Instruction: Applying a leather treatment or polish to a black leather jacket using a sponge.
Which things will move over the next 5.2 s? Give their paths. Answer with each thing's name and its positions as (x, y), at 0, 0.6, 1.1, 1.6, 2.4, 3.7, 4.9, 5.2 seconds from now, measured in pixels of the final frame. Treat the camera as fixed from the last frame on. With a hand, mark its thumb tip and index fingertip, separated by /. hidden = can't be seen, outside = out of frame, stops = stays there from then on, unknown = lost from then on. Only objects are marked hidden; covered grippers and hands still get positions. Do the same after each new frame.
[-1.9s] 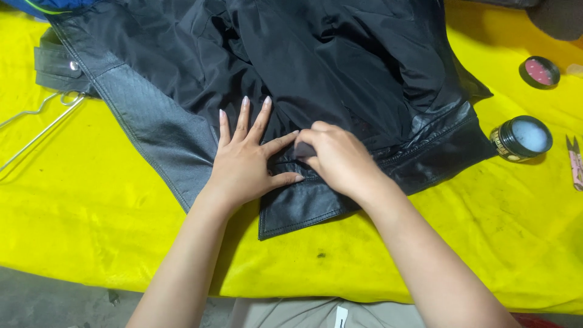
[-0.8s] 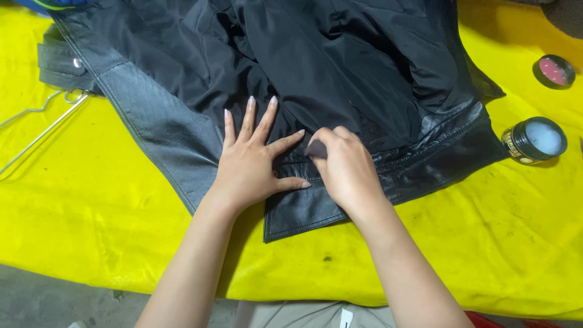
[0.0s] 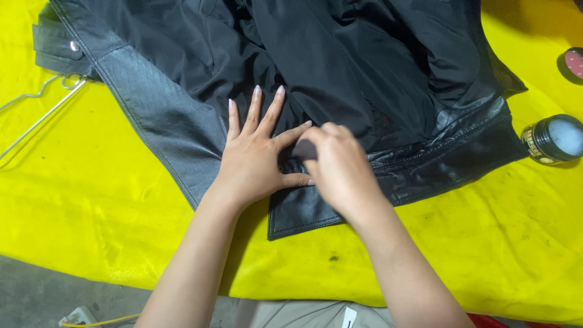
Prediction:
dark round sponge: (305, 149) (364, 127) (326, 145) (321, 147) (328, 146) (285, 155) (288, 154) (312, 150)
left hand: (315, 181)/(311, 123) (315, 184)/(311, 122) (315, 179)/(310, 123) (308, 176)/(307, 130) (299, 172)/(299, 131) (280, 185)/(284, 125) (278, 186)/(283, 126) (281, 190)/(283, 126)
right hand: (314, 162)/(307, 137) (348, 130)/(348, 113) (333, 154)/(321, 137) (315, 154)/(309, 142) (325, 158)/(326, 140) (277, 164)/(272, 151) (278, 163)/(278, 156) (302, 159)/(302, 152)

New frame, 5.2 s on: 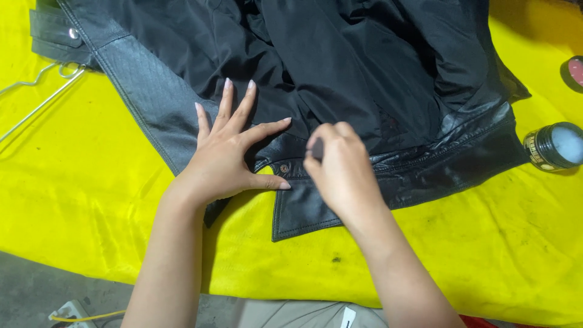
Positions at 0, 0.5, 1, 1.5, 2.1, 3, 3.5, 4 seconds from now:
dark round sponge: (318, 149) (326, 141) (338, 144) (368, 143) (335, 148) (360, 166) (388, 185) (369, 184)
left hand: (286, 188)/(290, 123) (286, 188)/(289, 123) (286, 187)/(289, 123) (315, 180)/(316, 135) (314, 182)/(314, 133) (306, 155)/(302, 115) (350, 151)/(367, 129) (349, 112)/(361, 80)
right hand: (308, 157)/(308, 149) (317, 150)/(315, 139) (329, 151)/(328, 139) (347, 143)/(354, 130) (331, 163)/(332, 143) (351, 177)/(344, 167) (375, 192)/(375, 178) (357, 188)/(354, 167)

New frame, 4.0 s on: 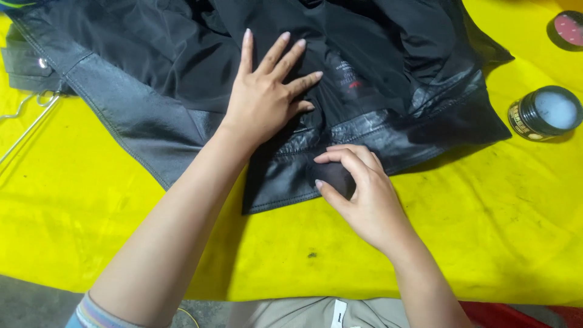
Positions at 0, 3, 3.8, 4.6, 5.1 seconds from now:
dark round sponge: (333, 179) (513, 96) (407, 126) (326, 152) (295, 147)
left hand: (315, 106)/(322, 72) (360, 233)/(353, 164) (314, 176)/(324, 137) (278, 194)/(274, 122) (279, 194)/(265, 110)
right hand: (321, 184)/(317, 163) (492, 115)/(479, 88) (414, 120)/(386, 117) (311, 152)/(315, 138) (286, 153)/(293, 139)

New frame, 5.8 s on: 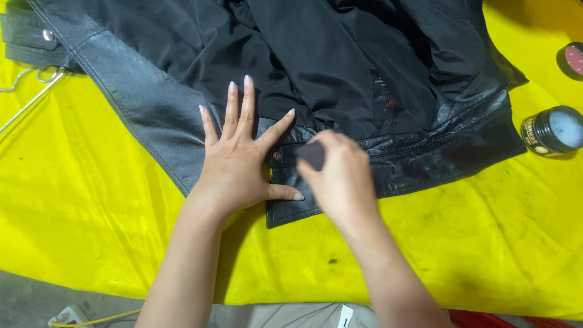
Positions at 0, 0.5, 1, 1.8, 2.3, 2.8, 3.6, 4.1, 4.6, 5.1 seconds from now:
dark round sponge: (312, 155) (321, 149) (302, 154) (290, 157) (291, 150) (380, 148) (330, 155) (318, 153) (331, 147) (341, 143)
left hand: (297, 198)/(294, 111) (300, 197)/(296, 108) (298, 195)/(299, 113) (286, 197)/(295, 117) (287, 197)/(294, 117) (287, 200)/(293, 117) (323, 190)/(330, 125) stops
right hand: (304, 161)/(313, 147) (309, 154)/(318, 142) (296, 161)/(302, 146) (277, 163)/(283, 150) (277, 158)/(284, 145) (358, 141)/(366, 140) (323, 165)/(330, 144) (314, 163)/(320, 138) (325, 157)/(329, 140) (330, 151)/(334, 135)

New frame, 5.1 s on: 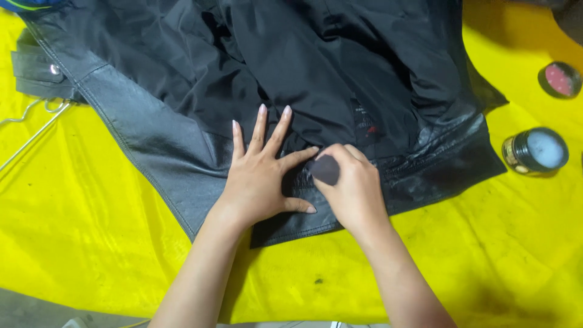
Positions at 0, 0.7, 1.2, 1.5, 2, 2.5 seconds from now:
dark round sponge: (325, 169) (359, 126) (380, 175) (360, 176) (335, 193) (385, 115)
left hand: (310, 213)/(316, 149) (310, 207)/(311, 138) (328, 202)/(335, 155) (328, 214)/(332, 144) (327, 216)/(329, 145) (326, 129)/(321, 94)
right hand: (315, 177)/(318, 163) (342, 125)/(343, 115) (367, 172)/(362, 163) (346, 180)/(353, 163) (324, 197)/(326, 185) (377, 108)/(377, 101)

